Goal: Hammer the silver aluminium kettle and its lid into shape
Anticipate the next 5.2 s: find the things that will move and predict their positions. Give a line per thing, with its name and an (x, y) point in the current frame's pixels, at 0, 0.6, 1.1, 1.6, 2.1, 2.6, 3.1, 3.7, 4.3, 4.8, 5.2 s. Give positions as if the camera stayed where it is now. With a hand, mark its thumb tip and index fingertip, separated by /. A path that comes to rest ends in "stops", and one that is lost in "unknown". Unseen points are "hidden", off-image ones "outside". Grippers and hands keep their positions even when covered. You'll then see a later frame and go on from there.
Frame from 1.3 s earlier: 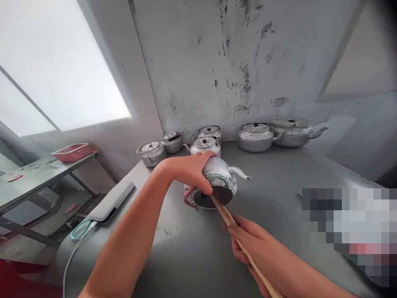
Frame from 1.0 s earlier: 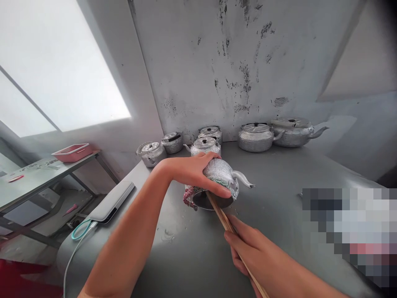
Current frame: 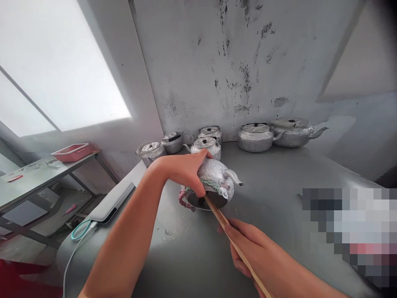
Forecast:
hammer with wooden handle: (228, 230) (227, 232) (227, 231) (230, 230) (231, 229) (225, 232) (224, 232) (237, 224) (235, 227) (233, 225) (233, 224)
left hand: (205, 197)/(212, 158) (209, 200)/(217, 157) (209, 195)/(215, 156) (208, 196)/(217, 158) (204, 198)/(223, 161) (202, 199)/(222, 162) (203, 200)/(223, 162) (225, 199)/(223, 153) (231, 204)/(223, 158) (238, 203)/(223, 158) (233, 195)/(223, 157)
right hand: (223, 221)/(221, 241) (220, 231)/(227, 258) (220, 232)/(227, 250) (224, 231)/(228, 253) (222, 227)/(221, 245) (221, 227)/(221, 248) (223, 230)/(218, 245) (230, 216)/(229, 232) (226, 213)/(226, 229) (221, 214)/(223, 227) (228, 213)/(231, 235)

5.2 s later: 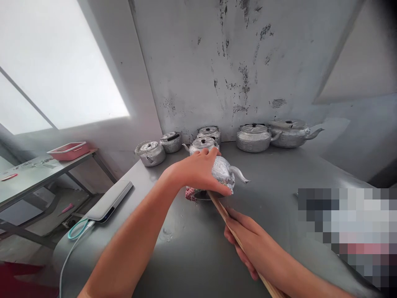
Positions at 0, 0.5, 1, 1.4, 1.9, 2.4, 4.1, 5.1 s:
lidless silver kettle with red and green wrapped handle: (212, 177) (212, 177) (211, 178) (211, 177) (202, 172) (197, 177) hidden (205, 190)
hammer with wooden handle: (230, 223) (232, 222) (229, 225) (233, 223) (229, 218) (230, 223) (226, 230) (244, 213)
left hand: (231, 195)/(221, 157) (232, 194)/(221, 157) (231, 196)/(219, 157) (232, 194)/(219, 156) (209, 163)/(207, 149) (195, 153)/(202, 155) unknown
right hand: (225, 213)/(229, 234) (223, 210)/(223, 228) (223, 215)/(219, 223) (224, 212)/(219, 222) (224, 214)/(225, 232) (226, 226)/(227, 235) (228, 238)/(225, 243) (225, 212)/(226, 219)

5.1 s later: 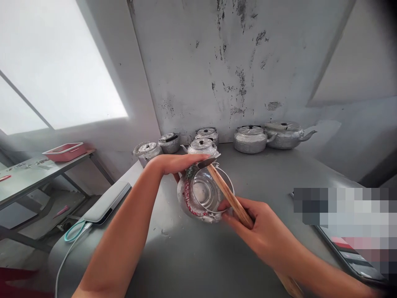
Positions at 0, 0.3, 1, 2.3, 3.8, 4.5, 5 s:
lidless silver kettle with red and green wrapped handle: (203, 190) (205, 191) (202, 174) (210, 180) stops
hammer with wooden handle: (241, 212) (239, 212) hidden (233, 231) (232, 229) stops
left hand: (210, 155)/(209, 158) (211, 157)/(212, 157) (218, 176)/(208, 150) (227, 203)/(221, 162) stops
right hand: (222, 212)/(223, 218) (223, 211)/(229, 225) unknown

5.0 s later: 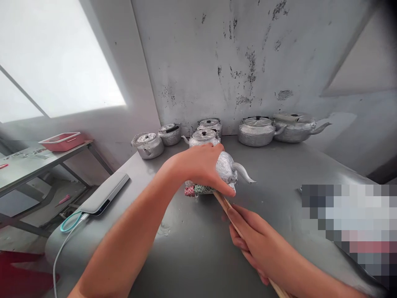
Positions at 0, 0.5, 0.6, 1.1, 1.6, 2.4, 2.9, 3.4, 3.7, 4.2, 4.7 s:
right hand: (223, 208)/(221, 223) (223, 206)/(221, 221) (222, 207)/(221, 222) (223, 208)/(222, 224) (229, 209)/(229, 229) (229, 211)/(229, 230) (230, 212)/(227, 229) (229, 211)/(228, 230) (230, 212)/(230, 232) (231, 215)/(228, 233) (230, 214)/(225, 229)

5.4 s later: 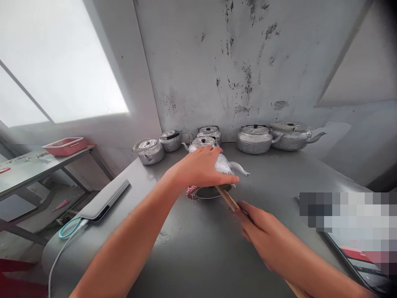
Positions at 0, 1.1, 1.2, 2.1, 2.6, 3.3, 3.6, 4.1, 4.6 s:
lidless silver kettle with red and green wrapped handle: (212, 175) (198, 181) (197, 184) (193, 190) (193, 192) (192, 191) (191, 191) (190, 190) (192, 181)
hammer with wooden handle: (246, 219) (238, 216) (236, 219) (231, 231) (232, 228) (242, 210) stops
left hand: (239, 181)/(225, 154) (200, 151)/(205, 159) (199, 152)/(207, 160) (197, 152)/(196, 164) (197, 155)/(196, 167) unknown
right hand: (234, 209)/(243, 232) (230, 219)/(233, 229) (231, 224)/(232, 231) (232, 235)/(228, 238) (235, 235)/(235, 243) (235, 209)/(245, 227) (233, 208)/(242, 225) (230, 206)/(242, 225) (232, 204)/(242, 222)

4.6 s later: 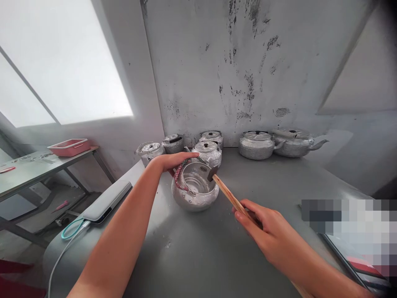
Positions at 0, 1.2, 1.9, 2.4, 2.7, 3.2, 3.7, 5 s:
lidless silver kettle with red and green wrapped handle: (195, 185) (193, 170) (202, 195) (203, 196) (213, 201) (212, 210) (205, 198) (223, 172)
hammer with wooden handle: (244, 214) (259, 216) (260, 215) (260, 215) (260, 215) (260, 216) (266, 214) (270, 220)
left hand: (200, 155)/(200, 161) (190, 162)/(195, 150) (213, 167)/(213, 160) (211, 200)/(207, 197) (186, 187)/(199, 190) (196, 189)/(200, 181) (202, 172)/(201, 162) (200, 159)/(205, 162)
right hand: (235, 210)/(244, 228) (243, 197)/(238, 203) (237, 200)/(236, 196) unknown

